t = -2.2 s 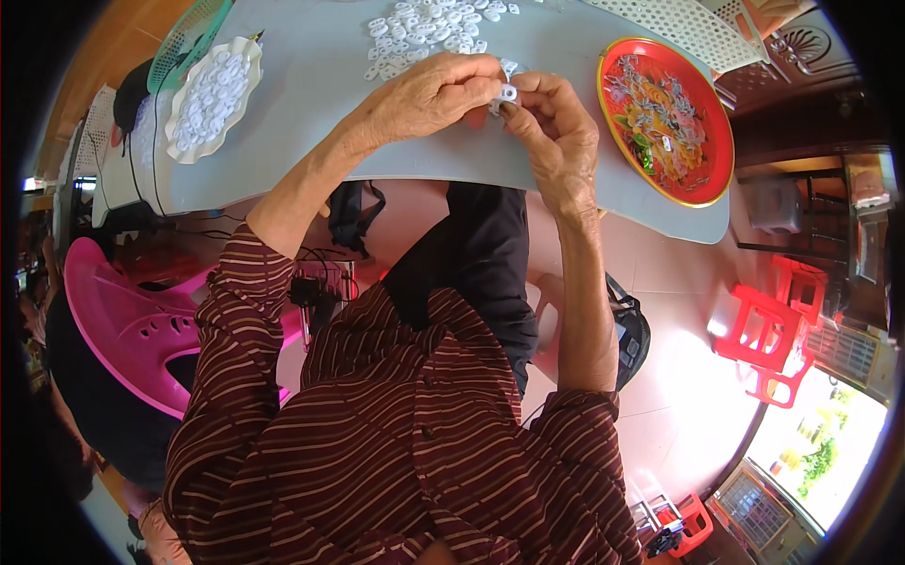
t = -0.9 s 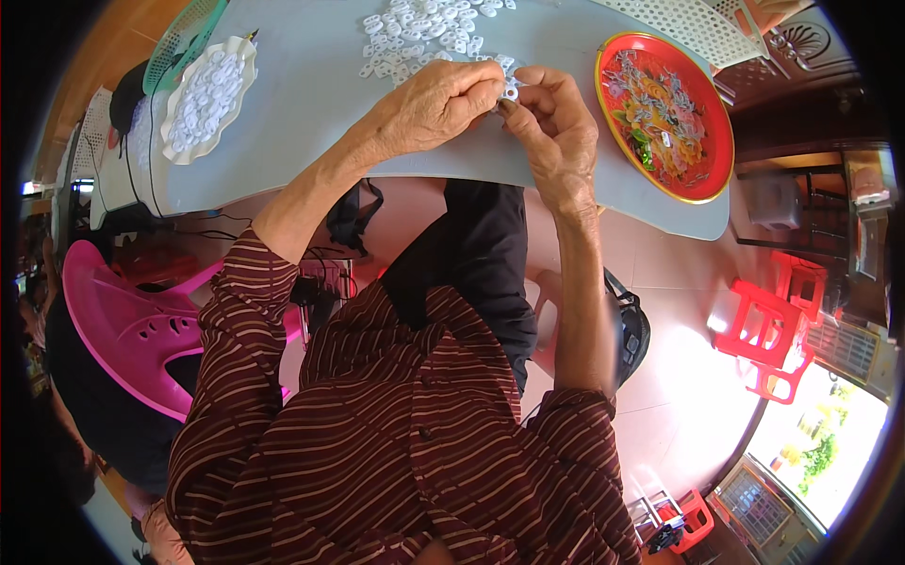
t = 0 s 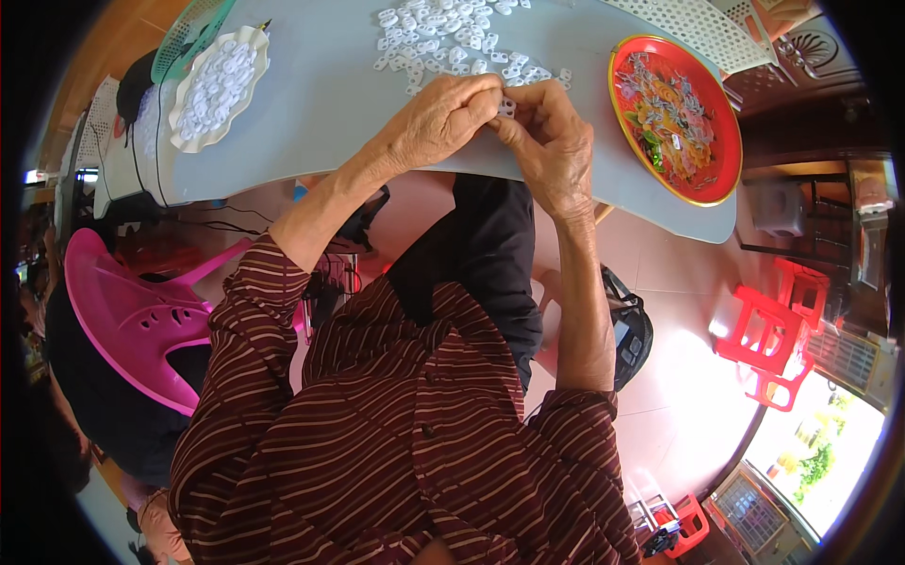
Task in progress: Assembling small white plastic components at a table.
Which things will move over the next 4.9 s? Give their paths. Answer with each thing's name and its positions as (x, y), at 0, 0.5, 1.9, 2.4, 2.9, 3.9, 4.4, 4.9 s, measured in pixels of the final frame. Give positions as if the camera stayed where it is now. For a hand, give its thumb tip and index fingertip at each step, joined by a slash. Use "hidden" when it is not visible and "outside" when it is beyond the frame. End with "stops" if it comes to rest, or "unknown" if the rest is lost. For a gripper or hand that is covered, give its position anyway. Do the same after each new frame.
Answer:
small white plastic piece: hidden hidden hidden hidden hidden (520, 55) (527, 94) (533, 96)
left hand: (493, 99)/(484, 103) (494, 102)/(480, 112) (492, 89)/(498, 116) (492, 92)/(498, 119) (451, 38)/(450, 36) (510, 50)/(506, 57) (521, 94)/(516, 103) (525, 97)/(529, 107)
right hand: (491, 122)/(510, 103) (495, 126)/(511, 112) outside (561, 63)/(563, 62) (527, 114)/(526, 103) (531, 120)/(534, 108) (540, 109)/(541, 103) (545, 100)/(539, 96)

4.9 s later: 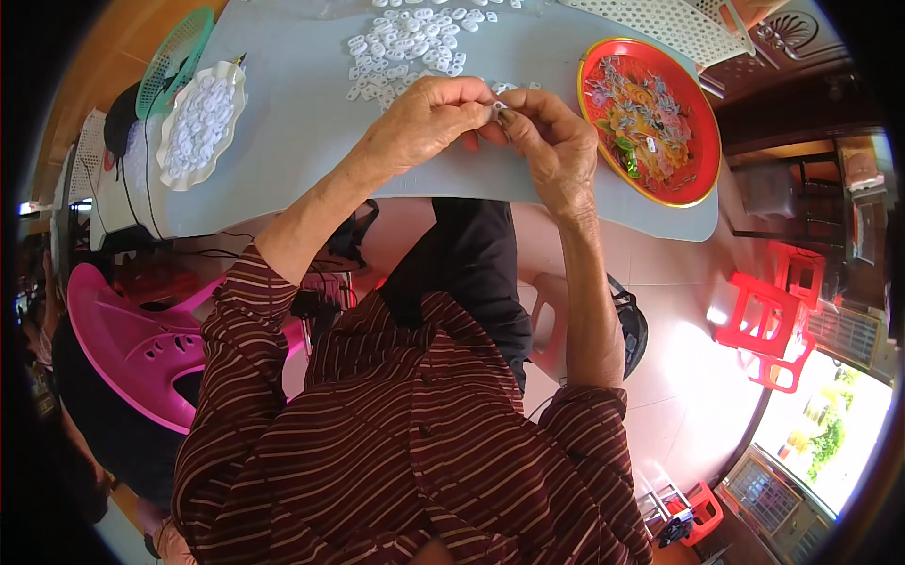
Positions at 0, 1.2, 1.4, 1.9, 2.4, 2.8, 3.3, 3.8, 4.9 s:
small white plastic piece: (498, 110) (504, 106) (515, 105) (502, 102) (497, 107) (482, 124) (491, 117) (492, 122) (490, 127)
left hand: (490, 112)/(496, 121) (494, 104)/(494, 108) (489, 98)/(489, 101) (495, 108)/(500, 98) (489, 99)/(497, 105) (471, 109)/(487, 115) (485, 114)/(499, 110) (483, 118)/(491, 118) (479, 119)/(476, 125)
right hand: (509, 114)/(504, 110) (513, 110)/(511, 112) (521, 108)/(519, 109) (518, 111)/(513, 111) (515, 113)/(512, 110) (494, 121)/(490, 116) (509, 109)/(504, 105) (505, 115)/(502, 116) (504, 122)/(516, 94)

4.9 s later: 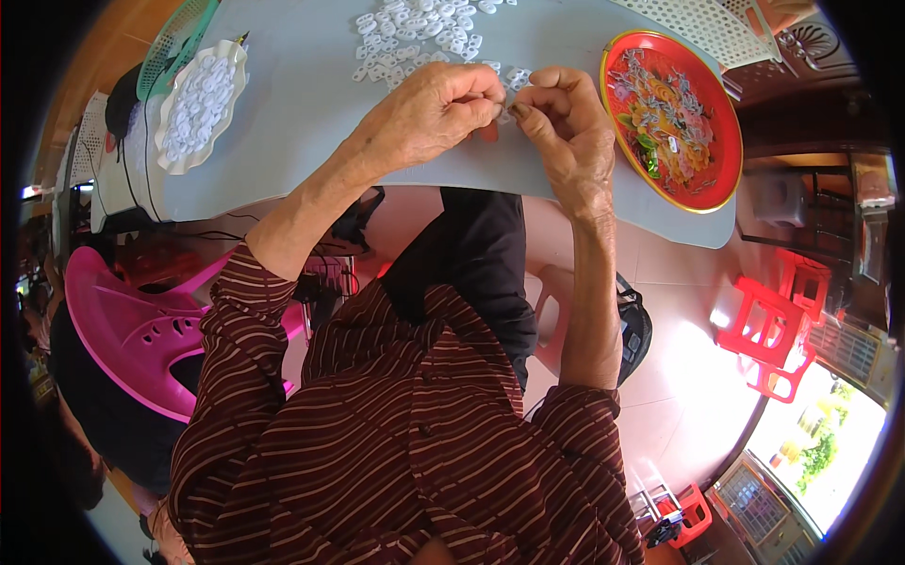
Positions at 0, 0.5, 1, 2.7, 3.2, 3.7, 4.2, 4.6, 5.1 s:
left hand: (495, 106)/(492, 112) (497, 106)/(496, 117) (497, 107)/(498, 121) (492, 114)/(505, 122) (503, 115)/(514, 123) (502, 98)/(507, 107) (501, 95)/(503, 117) (503, 107)/(501, 133) (499, 112)/(498, 126)
right hand: (521, 110)/(536, 82) (521, 110)/(538, 82) (518, 112)/(534, 85) (513, 109)/(513, 114) (513, 101)/(517, 112) (514, 105)/(516, 111) (523, 97)/(517, 106) (522, 99)/(516, 103) (512, 99)/(512, 110)

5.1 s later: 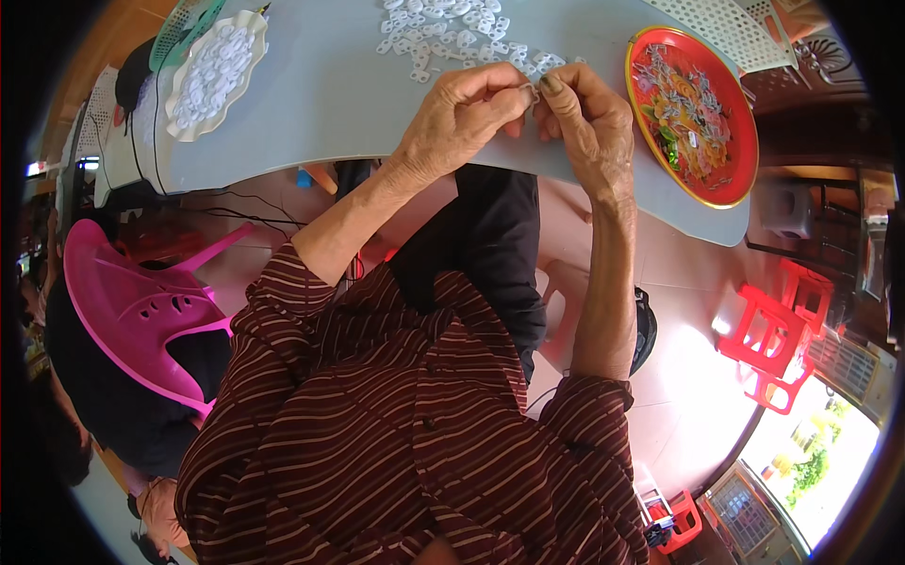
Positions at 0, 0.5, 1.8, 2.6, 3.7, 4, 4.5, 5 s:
right hand: (541, 82)/(539, 94) (546, 83)/(537, 85) (548, 76)/(543, 67) (542, 80)/(541, 70) (541, 80)/(542, 72) (541, 79)/(546, 64) (538, 77)/(535, 88) (545, 65)/(534, 82)

